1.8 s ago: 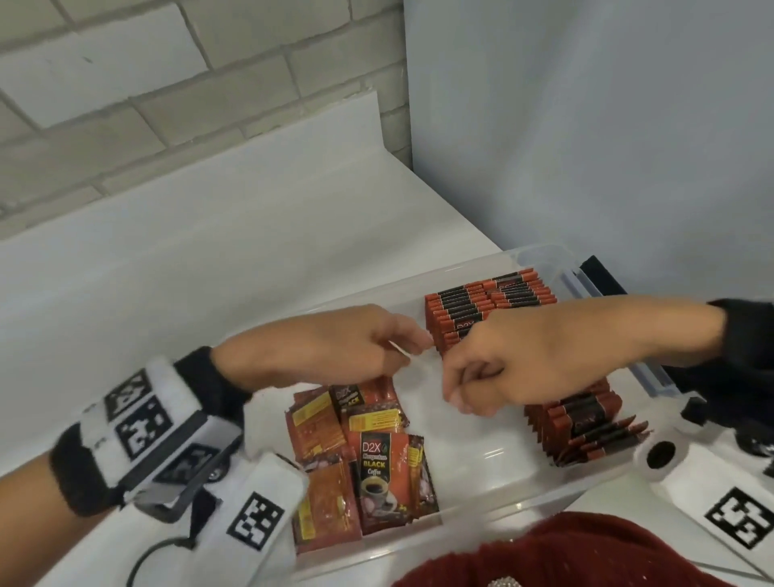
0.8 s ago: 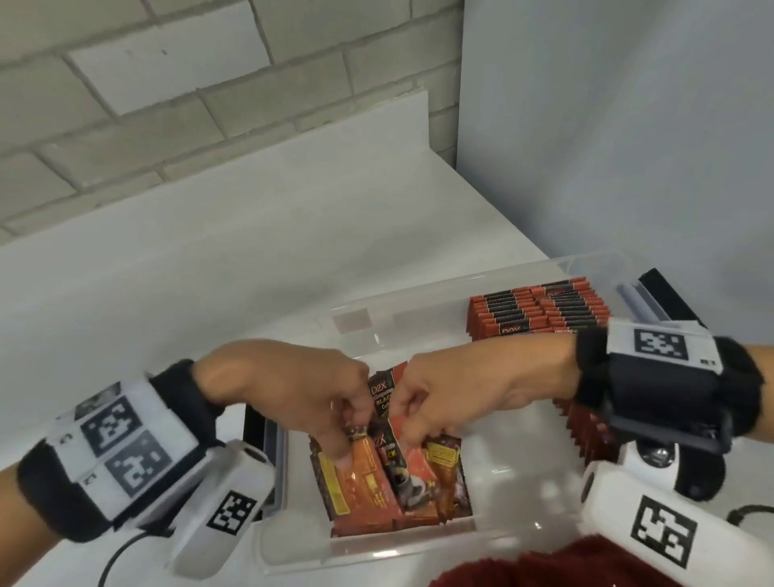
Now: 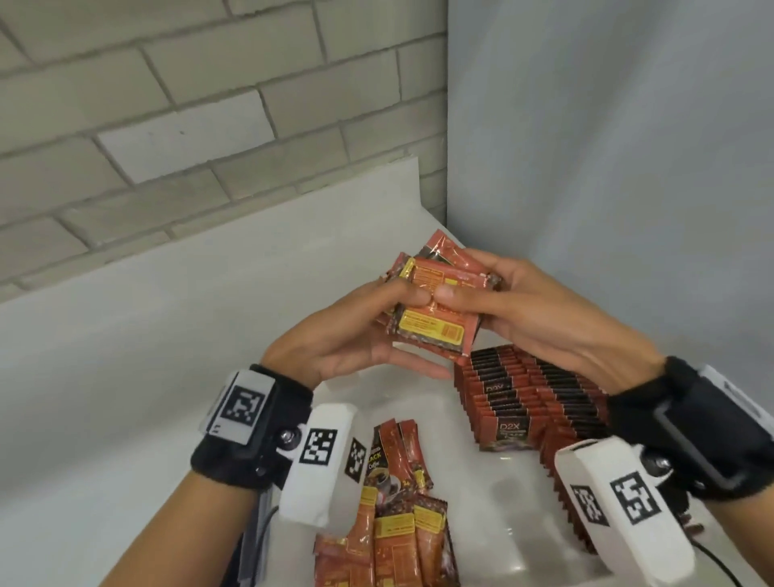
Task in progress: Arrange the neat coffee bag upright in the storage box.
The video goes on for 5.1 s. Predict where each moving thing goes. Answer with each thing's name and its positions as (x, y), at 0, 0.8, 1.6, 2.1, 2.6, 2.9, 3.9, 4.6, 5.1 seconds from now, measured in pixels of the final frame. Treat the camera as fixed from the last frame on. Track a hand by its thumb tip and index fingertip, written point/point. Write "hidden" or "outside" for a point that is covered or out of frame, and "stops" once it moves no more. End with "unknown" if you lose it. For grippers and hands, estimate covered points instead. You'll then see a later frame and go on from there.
handful of red-orange coffee sachets: (438, 300) (418, 270) (428, 267) (411, 264) (443, 258) (448, 270) (439, 279) (443, 302) (450, 305)
left hand: (445, 304)/(459, 289) (428, 279)/(426, 253) (425, 269)/(424, 244) (395, 247)/(407, 226) (420, 257)/(439, 246) (430, 264)/(449, 256) (426, 269)/(431, 253) (455, 307)/(478, 287) (445, 271)/(479, 281)
right hand: (442, 298)/(420, 269) (452, 279)/(464, 248) (454, 269)/(451, 255) (447, 275)/(433, 265) (473, 248)/(471, 227) (461, 262)/(465, 234) (442, 277)/(430, 257) (427, 328)/(390, 281) (409, 345)/(404, 262)

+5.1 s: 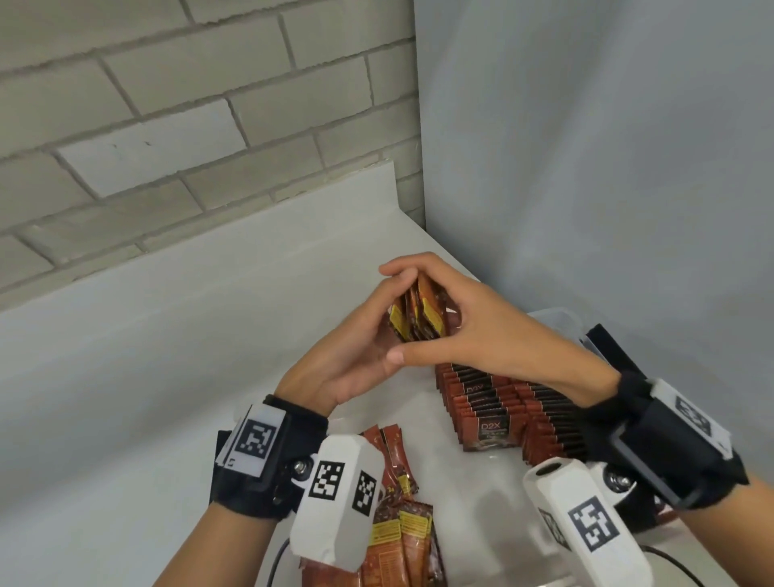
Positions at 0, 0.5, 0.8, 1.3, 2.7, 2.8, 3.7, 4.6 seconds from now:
handful of red-orange coffee sachets: (422, 310) (418, 316) (414, 306) (415, 317) (385, 295) (387, 296) (404, 302) (401, 309)
red D2X coffee sachet: hidden hidden (432, 288) (452, 289) (474, 400) (486, 420) (491, 437) (492, 438)
red D2X coffee sachet: hidden hidden hidden hidden (386, 298) (388, 299) (412, 300) (445, 300)
left hand: (418, 275)/(453, 284) (432, 311)/(449, 300) (428, 296)/(445, 270) (400, 265)/(440, 256) (396, 263)/(403, 250) (401, 264)/(407, 251) (427, 293)/(431, 270) (455, 346)/(459, 287)
right hand: (385, 352)/(377, 269) (394, 372)/(387, 244) (445, 280)/(436, 259) (478, 294)/(460, 275) (506, 391)/(499, 387) (506, 404)/(492, 402) (511, 422)/(507, 431) (476, 279)/(472, 280)

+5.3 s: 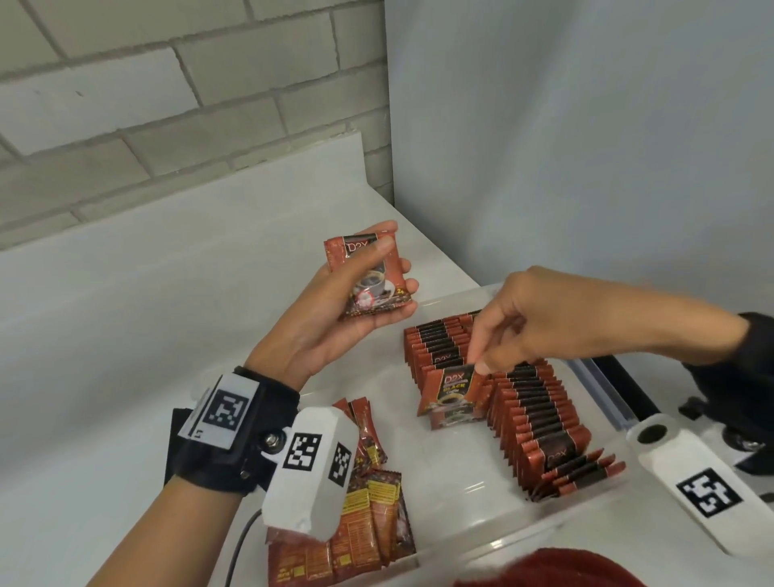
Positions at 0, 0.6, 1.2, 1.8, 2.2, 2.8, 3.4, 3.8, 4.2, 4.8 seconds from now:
handful of red-orange coffee sachets: (368, 274) (370, 276) (382, 288) (369, 281) (374, 287) (373, 283) (376, 284) (380, 290) (386, 294) (373, 283)
red D2X coffee sachet: (452, 389) (465, 410) (466, 413) (466, 413) (466, 413) hidden hidden hidden hidden hidden
red D2X coffee sachet: (368, 274) (372, 276) (397, 288) (411, 278) (425, 285) (463, 412) (465, 417) stops
red D2X coffee sachet: hidden hidden hidden (361, 273) (368, 282) (373, 283) (376, 284) (382, 290) (400, 298) (425, 309)
left hand: (389, 242)/(404, 223) (388, 261)/(405, 227) (416, 288)/(424, 233) (431, 315)/(438, 266) (437, 329)/(442, 271) (398, 251)/(418, 240) (396, 265)/(417, 242) (407, 276)/(426, 246) (418, 286)/(432, 251) (420, 285)/(431, 255)
right hand: (466, 367)/(459, 366) (480, 397)/(480, 399) (467, 352)/(467, 354) (432, 247)/(434, 253) (458, 271)/(445, 274) (468, 398)/(471, 401) (469, 404)/(469, 407) (473, 402)/(475, 398) (418, 319)/(424, 312) (435, 286)/(427, 272)

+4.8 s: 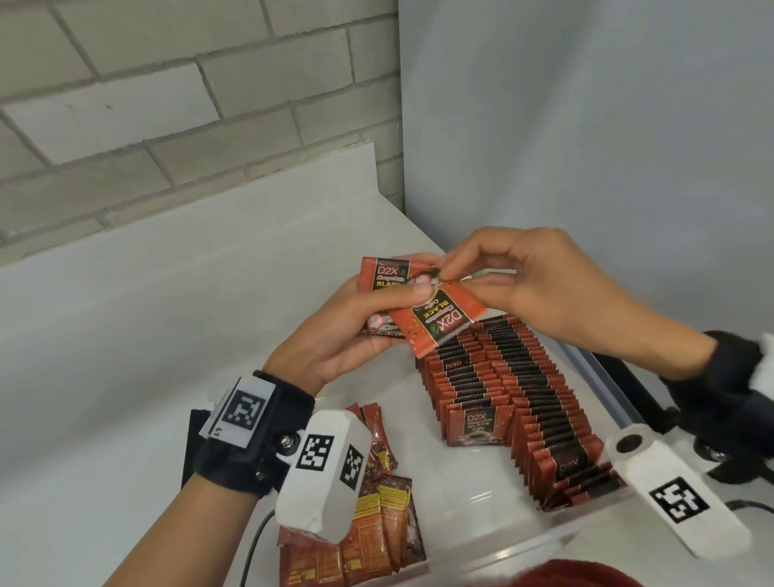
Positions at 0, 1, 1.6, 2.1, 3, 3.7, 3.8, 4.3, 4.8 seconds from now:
handful of red-orange coffee sachets: (387, 290) (378, 278) (385, 285) (460, 424) (410, 398) (405, 387) (398, 381) (398, 372) (410, 387)
red D2X coffee sachet: (438, 316) (475, 410) (473, 434) (472, 430) (470, 423) (469, 430) (470, 427) (466, 423) (464, 423)
red D2X coffee sachet: (387, 281) (379, 279) (385, 286) (460, 423) (411, 397) (406, 387) (400, 381) (400, 371) (411, 387)
left hand: (433, 293)/(444, 263) (400, 249)/(421, 239) (420, 281)/(438, 258) (427, 420)/(474, 419) (435, 415)/(450, 414) (430, 398)/(450, 383) (425, 393)/(440, 378) (424, 379)/(440, 363) (437, 393)/(455, 378)
right hand: (447, 294)/(440, 280) (482, 409)/(494, 402) (468, 436)/(470, 432) (461, 460)/(468, 455) (467, 473)/(474, 459) (471, 460)/(491, 465) (470, 457)/(492, 462) (468, 460)/(491, 460) (466, 461)/(474, 451)

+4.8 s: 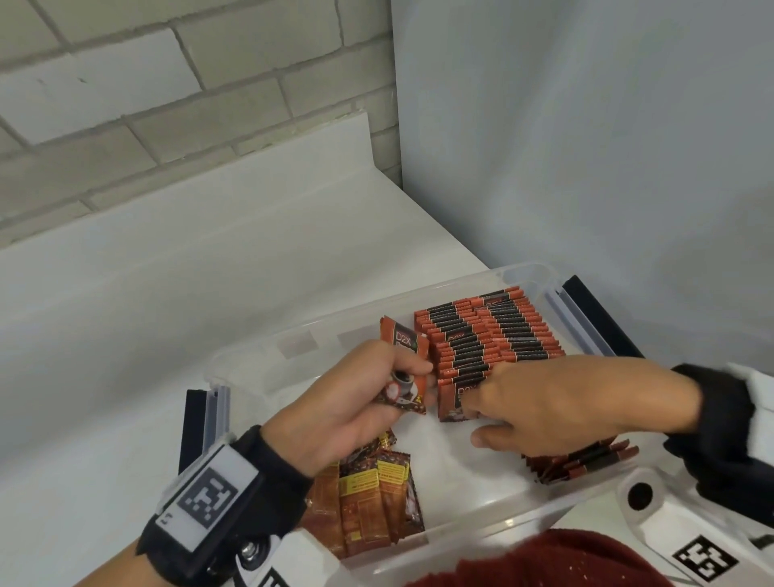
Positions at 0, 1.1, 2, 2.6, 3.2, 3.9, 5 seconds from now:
handful of red-orange coffee sachets: (405, 366) (408, 382) (410, 278) (396, 284) (400, 283) hidden hidden
red D2X coffee sachet: (405, 366) (408, 381) (419, 275) (460, 305) (477, 406) stops
red D2X coffee sachet: hidden hidden hidden (396, 284) (400, 283) (434, 271) (471, 356)
left hand: (432, 372)/(451, 355) (438, 388)/(456, 373) (452, 287)/(463, 270) (432, 244)/(443, 262) (405, 250)/(417, 253) (430, 234)/(455, 245) (461, 337)/(459, 324)
right hand: (462, 438)/(471, 428) (473, 410)/(493, 423) (463, 282)/(459, 281) (479, 286)/(474, 285) (477, 396)/(487, 391) (448, 290)/(446, 283) (494, 360)/(496, 355)

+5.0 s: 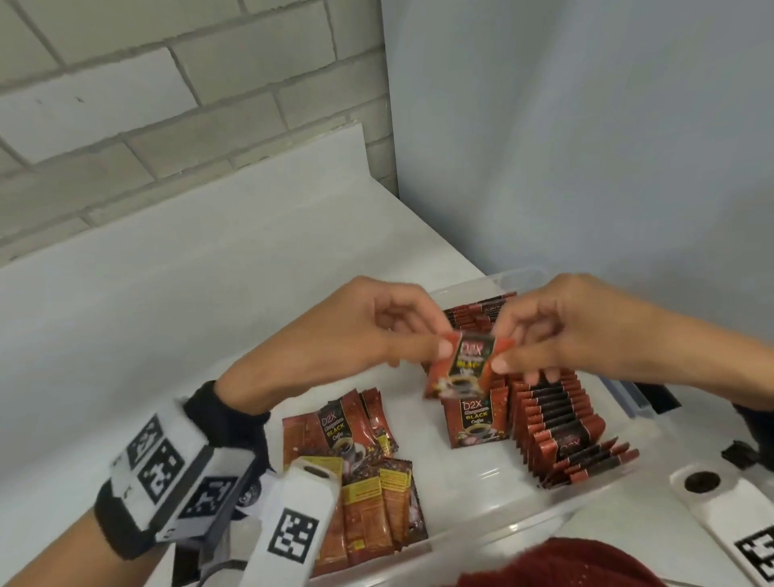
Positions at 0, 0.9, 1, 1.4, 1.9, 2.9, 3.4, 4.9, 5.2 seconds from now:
red D2X coffee sachet: (467, 366) (470, 409) (469, 407) (471, 404) (471, 404) (471, 401) (474, 403) hidden hidden
loose pile of orange coffee sachets: (354, 479) (354, 479) (354, 479) (354, 479) (354, 479) (354, 479) (354, 479) (333, 478) (329, 461)
short row of red and black coffee sachets: (468, 381) (460, 360) (459, 360) (459, 360) (461, 361) (464, 358) (466, 359) (456, 351) (456, 351)
left hand: (456, 347)/(454, 335) (419, 396)/(486, 361) (417, 390)/(481, 357) (379, 364)/(409, 344) (415, 407)/(463, 372) (411, 403)/(430, 327) (415, 404)/(463, 352) (326, 458)/(357, 394) (316, 476)/(341, 404)
right hand: (490, 369)/(491, 364) (460, 441)/(471, 449) (462, 440)/(464, 442) (477, 439)/(461, 435) (479, 438)/(464, 438) (478, 437)/(469, 439) (478, 437)/(476, 443) (379, 493)/(364, 431) (351, 501)/(359, 450)

